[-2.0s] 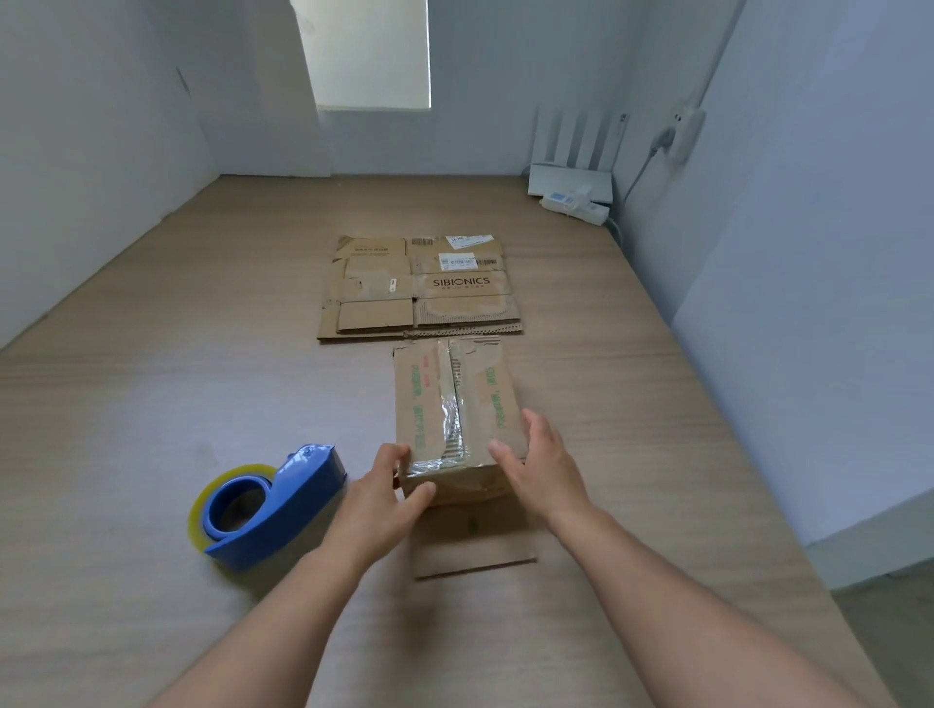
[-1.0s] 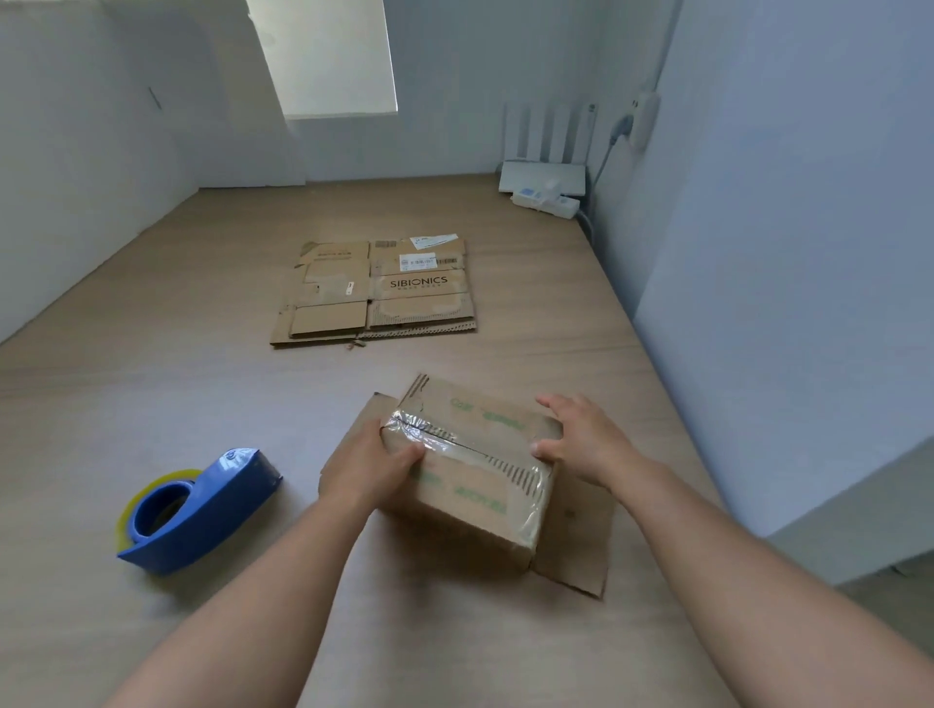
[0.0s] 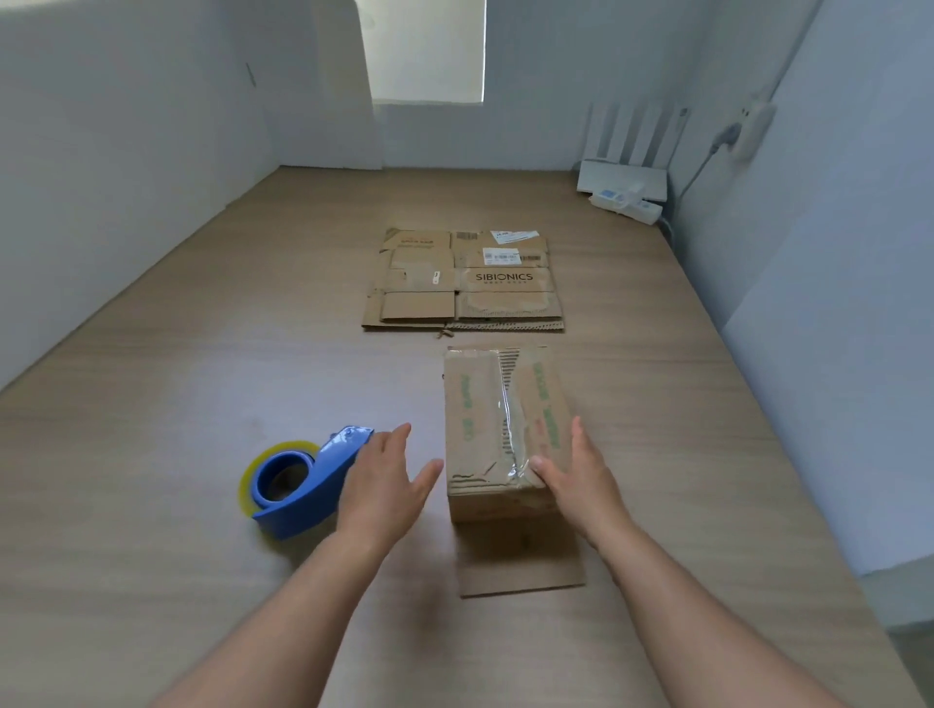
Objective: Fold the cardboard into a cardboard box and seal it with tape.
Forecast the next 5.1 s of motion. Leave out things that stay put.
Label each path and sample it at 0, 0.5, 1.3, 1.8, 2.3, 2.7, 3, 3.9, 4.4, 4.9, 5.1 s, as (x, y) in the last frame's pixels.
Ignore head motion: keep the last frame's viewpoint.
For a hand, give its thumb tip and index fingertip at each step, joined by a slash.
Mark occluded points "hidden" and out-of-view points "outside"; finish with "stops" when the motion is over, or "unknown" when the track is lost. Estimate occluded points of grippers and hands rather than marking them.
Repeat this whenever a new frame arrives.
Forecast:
blue tape dispenser: (302, 483) (315, 463) (431, 449) (333, 470) (320, 479) (344, 487) (363, 486) (326, 480) (325, 493) stops
left hand: (439, 455)/(402, 415) (345, 475)/(316, 479) (434, 468)/(434, 451) (351, 482)/(339, 480) (364, 475)/(322, 482) (392, 476)/(344, 478) (409, 473)/(365, 472) (347, 485)/(317, 489) (475, 460)/(433, 447) (459, 459)/(447, 453) (499, 484)/(434, 429)
right hand: (533, 456)/(577, 411) (530, 456)/(576, 412) (506, 411)/(507, 417) (609, 441)/(613, 457) (601, 469)/(602, 491) (591, 476)/(595, 492) (593, 476)/(625, 482) (568, 458)/(581, 479) (525, 460)/(578, 474) (563, 450)/(586, 479) (536, 486)/(577, 453)

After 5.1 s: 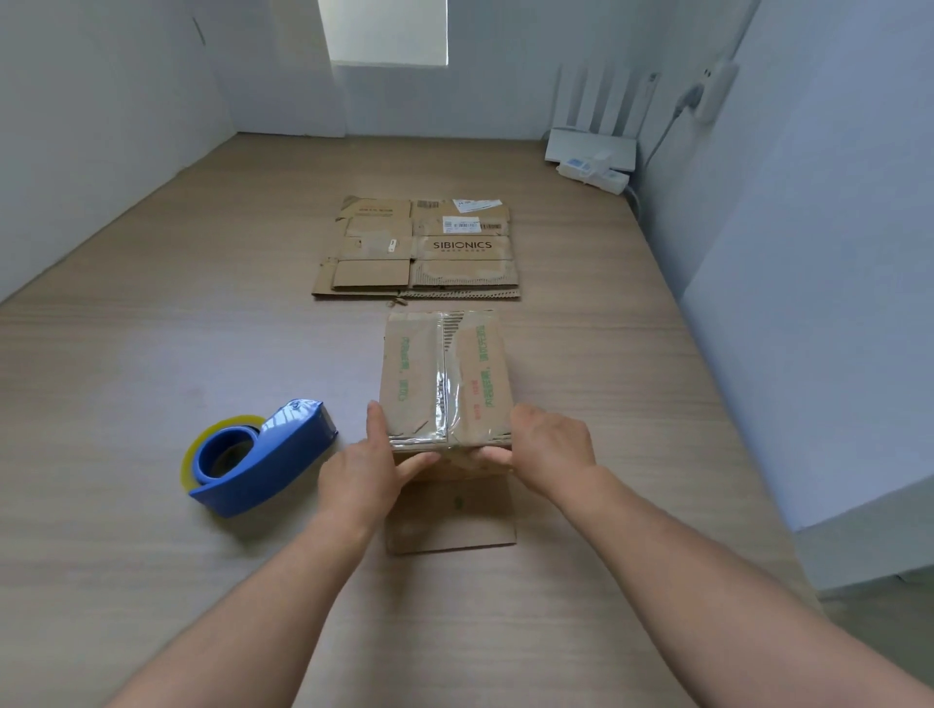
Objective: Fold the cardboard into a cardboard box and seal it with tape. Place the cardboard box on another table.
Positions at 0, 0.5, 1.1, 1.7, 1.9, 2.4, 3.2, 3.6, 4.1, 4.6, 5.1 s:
cardboard box with green print: (448, 401) (444, 401) (451, 401) (456, 394) (440, 385) (468, 424) (453, 405) (456, 427) (478, 411) (391, 361) (96, 481)
left hand: (434, 446)/(371, 392) (392, 453)/(396, 417) (379, 456)/(388, 473) (369, 455)/(366, 397) (399, 381)/(390, 366) (407, 328)/(415, 360) (382, 353)/(399, 383) (464, 448)/(404, 420) (401, 399)/(407, 390) (270, 382)/(272, 391) outside
right hand: (472, 447)/(518, 415) (512, 447)/(521, 455) (528, 449)/(528, 457) (507, 427)/(529, 422) (482, 380)/(505, 417) (514, 314)/(501, 366) (517, 336)/(512, 369) (456, 444)/(500, 411) (541, 418)/(541, 427) (507, 334)/(498, 347) (98, 446)/(101, 452)

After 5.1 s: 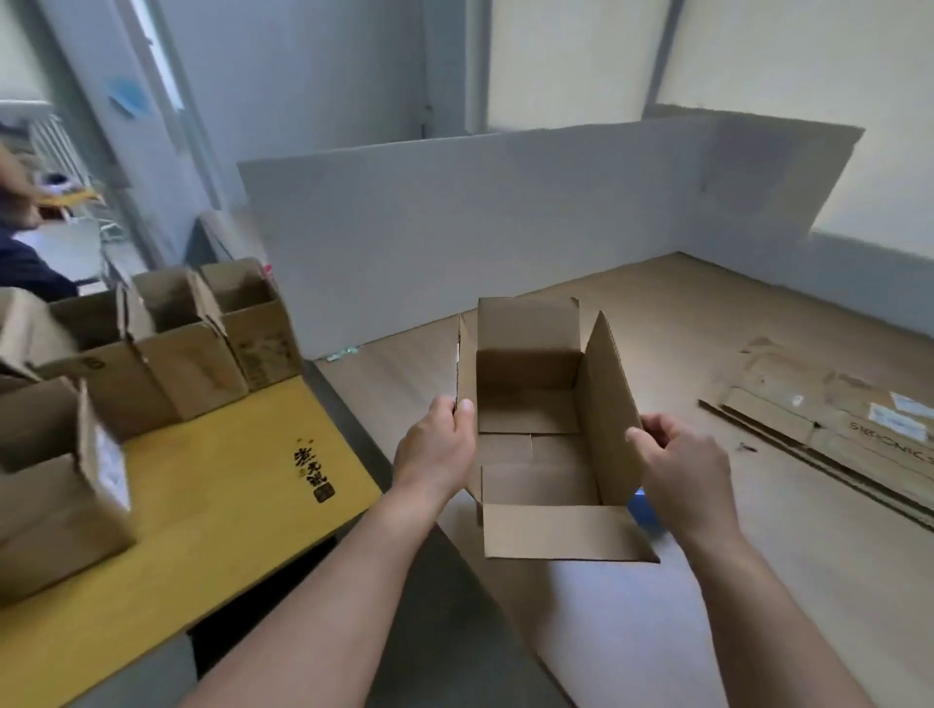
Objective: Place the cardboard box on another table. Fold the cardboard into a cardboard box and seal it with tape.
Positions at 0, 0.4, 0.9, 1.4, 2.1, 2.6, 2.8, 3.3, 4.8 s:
cardboard box with green print: (543, 434) (380, 424) (222, 422) (190, 449) (192, 463) (192, 456) (192, 456) (192, 456) hidden
SIBIONICS cardboard box: (832, 413) (832, 413) (832, 413) (832, 413) (832, 413) (832, 413) (832, 413) (832, 413) (860, 391)
left hand: (463, 394)/(462, 419) (238, 402)/(237, 437) (34, 415)/(47, 442) (45, 421)/(50, 446) (71, 437)/(34, 438) (116, 418)/(105, 406) (218, 415)/(214, 406) (528, 426)/(520, 413) (780, 423)/(747, 394)
right hand: (634, 429)/(625, 431) (411, 400)/(405, 404) (234, 384)/(237, 387) (190, 391)/(200, 397) (177, 405)/(196, 411) (218, 403)/(229, 402) (302, 410)/(311, 415) (614, 442)/(614, 442) (900, 475)/outside

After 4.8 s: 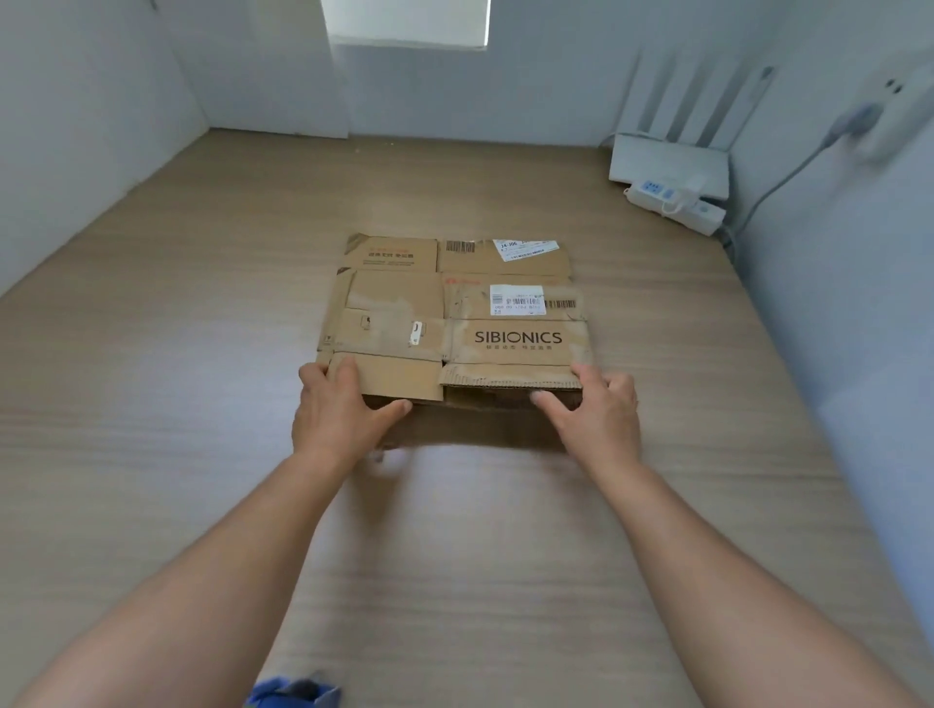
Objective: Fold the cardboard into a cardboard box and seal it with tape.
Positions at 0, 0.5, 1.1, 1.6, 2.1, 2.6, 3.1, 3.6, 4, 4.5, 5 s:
blue tape dispenser: (295, 693) (295, 693) (295, 693) (295, 693) (295, 693) (295, 693) (295, 693) (295, 693) (295, 693) (225, 686) outside
SIBIONICS cardboard box: (455, 318) (511, 521) outside outside outside outside outside outside outside outside outside
left hand: (406, 398)/(354, 371) (325, 432)/(327, 433) outside/(295, 668) outside outside outside/(366, 651) outside/(372, 666) outside/(391, 696) outside/(340, 697) outside outside
right hand: (537, 389)/(575, 360) (693, 403)/(691, 420) outside outside outside outside/(641, 598) outside outside/(588, 679) outside/(589, 683) outside/(588, 683) outside/(597, 683)

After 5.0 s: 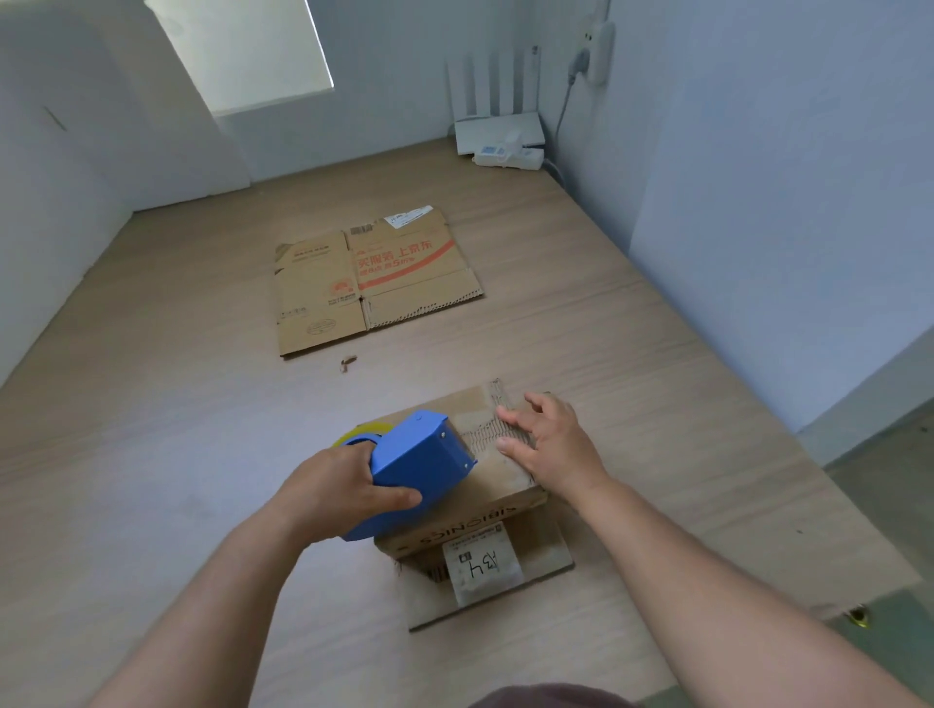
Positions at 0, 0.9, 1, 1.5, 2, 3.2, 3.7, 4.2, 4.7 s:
blue tape dispenser: (404, 470) (410, 462) (413, 456) (344, 461) (402, 448) (410, 449) (411, 450) (310, 454) (250, 506)
SIBIONICS cardboard box: (474, 493) (483, 492) (483, 492) (483, 492) (483, 492) (490, 484) (491, 484) (466, 472) (441, 471)
left hand: (415, 487)/(390, 465) (419, 475)/(403, 456) (423, 471)/(407, 454) (391, 458)/(341, 465) (445, 439)/(403, 437) (452, 442)/(411, 441) (456, 441)/(413, 443) (334, 444)/(326, 464) (270, 499)/(264, 520)
right hand: (497, 438)/(499, 404) (475, 420)/(467, 419) (482, 415)/(476, 411) (515, 405)/(503, 410) (556, 423)/(547, 427) (546, 429)/(551, 444) (533, 415)/(539, 438) (515, 404)/(528, 430) (513, 405)/(523, 428)

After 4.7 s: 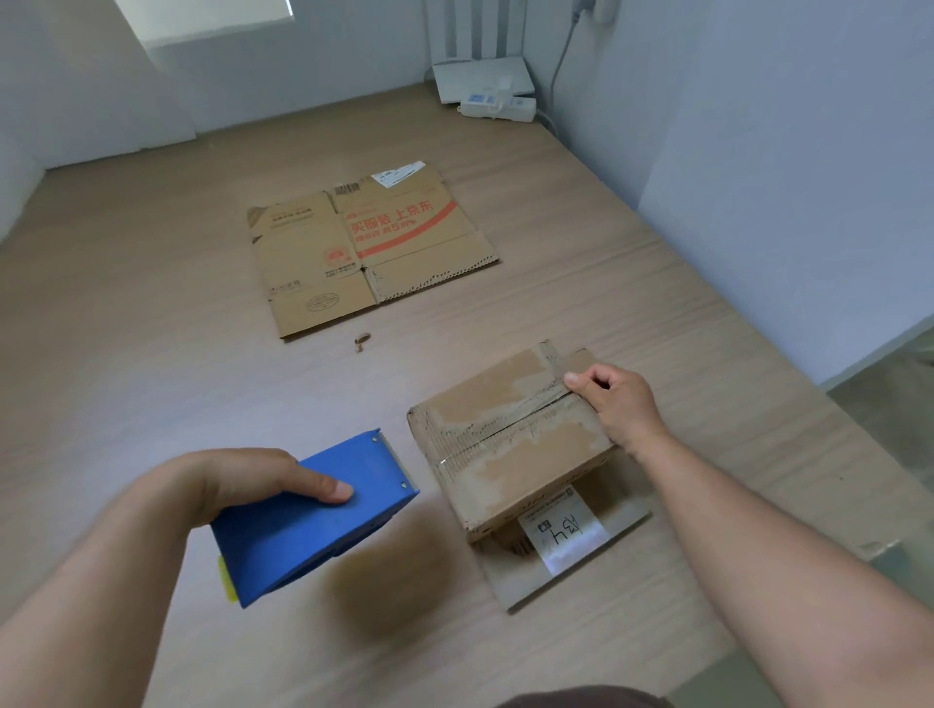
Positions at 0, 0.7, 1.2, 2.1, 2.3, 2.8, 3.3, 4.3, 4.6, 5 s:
blue tape dispenser: (311, 517) (291, 464) (304, 488) (304, 488) (304, 488) (304, 488) (304, 488) (297, 473) (394, 462) (466, 473)
SIBIONICS cardboard box: (514, 455) (511, 451) (517, 449) (522, 441) (519, 441) (524, 427) (519, 386) (501, 400) (501, 400) (525, 395)
left hand: (352, 510)/(324, 529) (324, 478)/(296, 487) (466, 434)/(410, 414) (423, 430)/(425, 448) (460, 425)/(432, 455) (529, 492)/(467, 443) (540, 428)/(466, 396) (343, 468)/(305, 490) (402, 485)/(384, 475) (482, 504)/(457, 470)
right hand: (564, 377)/(577, 401) (557, 370)/(565, 397) (554, 372)/(566, 397) (560, 348)/(567, 386) (525, 390)/(558, 373) (498, 334)/(517, 331) (528, 420)/(515, 372) (532, 449)/(523, 387) (531, 448)/(525, 385) (558, 416)/(527, 379)

